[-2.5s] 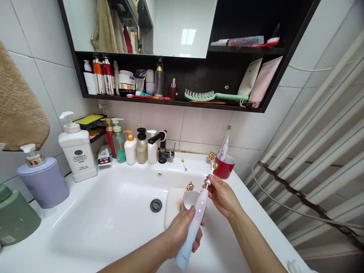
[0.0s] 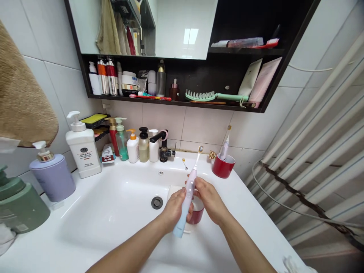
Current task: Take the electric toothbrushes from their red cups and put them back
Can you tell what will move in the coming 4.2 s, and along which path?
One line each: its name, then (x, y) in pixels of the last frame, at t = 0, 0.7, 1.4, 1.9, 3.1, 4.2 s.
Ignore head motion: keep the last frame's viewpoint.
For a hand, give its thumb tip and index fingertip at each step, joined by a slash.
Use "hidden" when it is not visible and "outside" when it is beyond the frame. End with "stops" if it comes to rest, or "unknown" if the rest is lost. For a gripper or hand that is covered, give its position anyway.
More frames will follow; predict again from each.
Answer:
pink and blue electric toothbrush: (185, 203) (199, 193) (207, 150) (203, 148) stops
Hello Kitty electric toothbrush: (224, 149) (224, 149) (224, 149) (224, 149) (224, 149) (188, 184)
red cup with gold ornament: (196, 212) (196, 211) (205, 164) (204, 163) stops
red cup with gold ornament: (223, 166) (223, 166) (223, 166) (223, 166) hidden (186, 208)
white toothbrush head: (198, 158) (203, 162) (211, 130) (204, 129) stops
white toothbrush head with yellow bristles: (229, 132) (229, 132) (229, 132) (229, 132) (229, 132) (191, 157)
left hand: (185, 188)/(192, 200) (196, 216)/(195, 210) (208, 163)/(205, 160) (202, 161)/(199, 151) (189, 171)/(196, 191) (193, 193)/(189, 178)
right hand: (195, 181)/(189, 183) (199, 188)/(196, 186) (207, 149)/(205, 149) (211, 152)/(215, 143) unknown

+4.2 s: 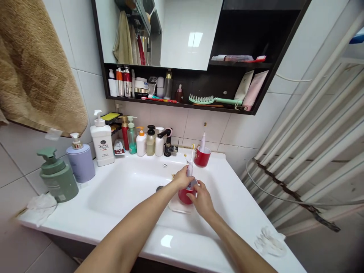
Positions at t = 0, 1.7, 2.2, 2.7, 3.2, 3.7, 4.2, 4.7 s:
Hello Kitty electric toothbrush: (189, 176) (176, 203) (187, 197) (190, 203) stops
red cup with gold ornament: (187, 193) (185, 184) stops
white toothbrush head with yellow bristles: (192, 152) (182, 160) (204, 162) (203, 161) (205, 161) (206, 161) (203, 161) (202, 161)
left hand: (193, 178)/(191, 167) (178, 184)/(179, 183) (198, 187)/(193, 181) (188, 178)/(197, 192) stops
right hand: (191, 194)/(191, 194) (249, 231)/(246, 230) (198, 164)/(194, 166) (200, 164)/(197, 166) (202, 165)/(199, 168) (202, 164)/(200, 168) (201, 164)/(197, 164) (200, 165)/(198, 168)

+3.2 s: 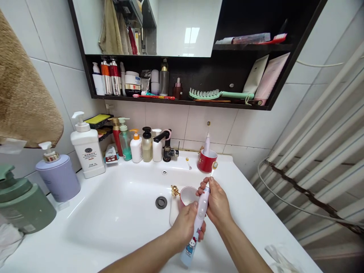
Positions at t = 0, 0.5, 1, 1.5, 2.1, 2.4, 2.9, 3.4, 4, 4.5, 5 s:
Hello Kitty electric toothbrush: (196, 224) (196, 224) (195, 224) (195, 224) (185, 213) (183, 207) (183, 210) (193, 224) (192, 223) (191, 222) (188, 216)
white toothbrush head: (188, 163) (188, 163) (188, 163) (188, 163) (188, 163) (188, 163) (189, 162) (211, 174) (208, 172) (207, 170) (208, 168)
white toothbrush head with yellow bristles: (213, 171) (214, 170) (210, 171) (209, 170) (195, 164) (182, 162) stops
left hand: (197, 198)/(203, 215) (196, 198)/(204, 215) (193, 197)/(203, 212) (195, 197)/(203, 213) (184, 187)/(193, 201) (179, 185)/(193, 199) (181, 187)/(194, 201) (192, 196)/(204, 215) (192, 195)/(204, 214) (191, 193)/(204, 210) (193, 195)/(199, 209)
right hand: (209, 177)/(206, 181) (210, 176)/(207, 181) (209, 175)/(203, 176) (206, 177)/(204, 180) (195, 168)/(194, 168) (182, 161)/(183, 160) (189, 163)/(189, 164) (209, 176)/(208, 180) (205, 177)/(205, 183) (204, 177)/(199, 185) (203, 175)/(199, 183)

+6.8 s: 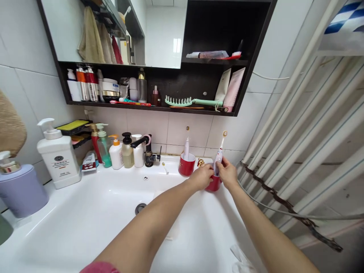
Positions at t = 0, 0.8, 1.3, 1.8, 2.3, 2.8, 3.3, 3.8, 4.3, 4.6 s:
pink and blue electric toothbrush: (187, 151) (188, 154) (172, 189) (168, 204) (169, 220) (170, 219) (170, 222) stops
Hello Kitty electric toothbrush: (218, 164) (208, 152) stops
red cup with gold ornament: (187, 165) (188, 169) (173, 210) (168, 202) stops
red cup with gold ornament: (212, 179) (206, 171) stops
white toothbrush head: (188, 133) (190, 135) (178, 157) (178, 157) (185, 169) (186, 171) (185, 171) stops
white toothbrush head: (223, 140) (210, 137) stops
left hand: (211, 179)/(215, 179) (186, 171)/(188, 169) (168, 217)/(172, 214) (160, 194)/(169, 202) (164, 198)/(175, 221) (165, 200)/(173, 220) (165, 200)/(175, 223) stops
right hand: (217, 161)/(217, 156) (207, 154)/(209, 148) (170, 178)/(170, 172) (172, 183)/(168, 179) (180, 176)/(179, 178) (181, 177)/(179, 179) stops

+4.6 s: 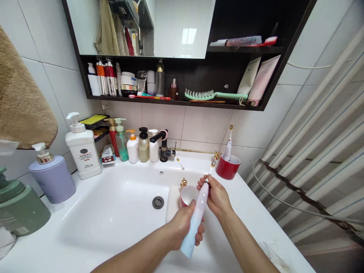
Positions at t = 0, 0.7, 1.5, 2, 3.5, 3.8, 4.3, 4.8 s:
pink and blue electric toothbrush: (195, 219) (191, 215) (185, 204) (194, 218) (195, 221) (194, 220) (193, 218) (193, 217)
white toothbrush head: (210, 170) (207, 166) (180, 160) (183, 162) stops
white toothbrush head with yellow bristles: (180, 163) (180, 163) (180, 163) (219, 171) (211, 170) (210, 169) stops
left hand: (192, 198)/(202, 220) (187, 195)/(198, 214) (178, 186)/(192, 203) (190, 198)/(203, 221) (191, 197)/(203, 223) (190, 196)/(203, 221) (190, 195)/(201, 218) (191, 194)/(200, 217)
right hand: (207, 174)/(206, 177) (203, 169)/(202, 170) (179, 166)/(176, 164) (215, 170)/(215, 172) (208, 173)/(207, 179) (208, 173)/(205, 178) (206, 173)/(204, 181) (209, 172)/(205, 181)

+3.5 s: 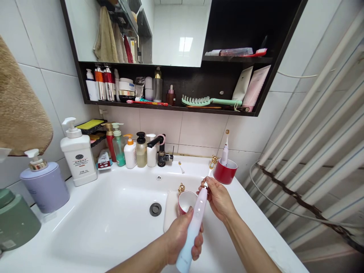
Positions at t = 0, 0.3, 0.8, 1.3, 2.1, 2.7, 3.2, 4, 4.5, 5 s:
pink and blue electric toothbrush: (193, 229) (191, 228) (191, 226) (190, 225) (197, 188) (196, 192) (205, 152) stops
red cup with gold ornament: (187, 203) (187, 203) (187, 203) (187, 203) (187, 203) (193, 205) (205, 169) (202, 167) stops
white toothbrush head with yellow bristles: (208, 175) (208, 174) (208, 174) (209, 172) (220, 154) (201, 161) (207, 134) stops
left hand: (188, 204)/(201, 231) (188, 203)/(201, 229) (188, 202)/(199, 225) (188, 201)/(198, 224) (186, 198)/(189, 197) (192, 208)/(195, 207) (206, 168)/(208, 167) (208, 160)/(201, 145) (200, 139)/(214, 147) (186, 178)/(196, 204)
right hand: (206, 178)/(205, 184) (205, 179)/(203, 184) (204, 178)/(202, 186) (206, 178)/(202, 187) (207, 178)/(202, 173) (200, 178)/(195, 174) (208, 154)/(207, 149) (217, 157)/(224, 146) (252, 153)/(236, 153) (221, 165)/(221, 171)

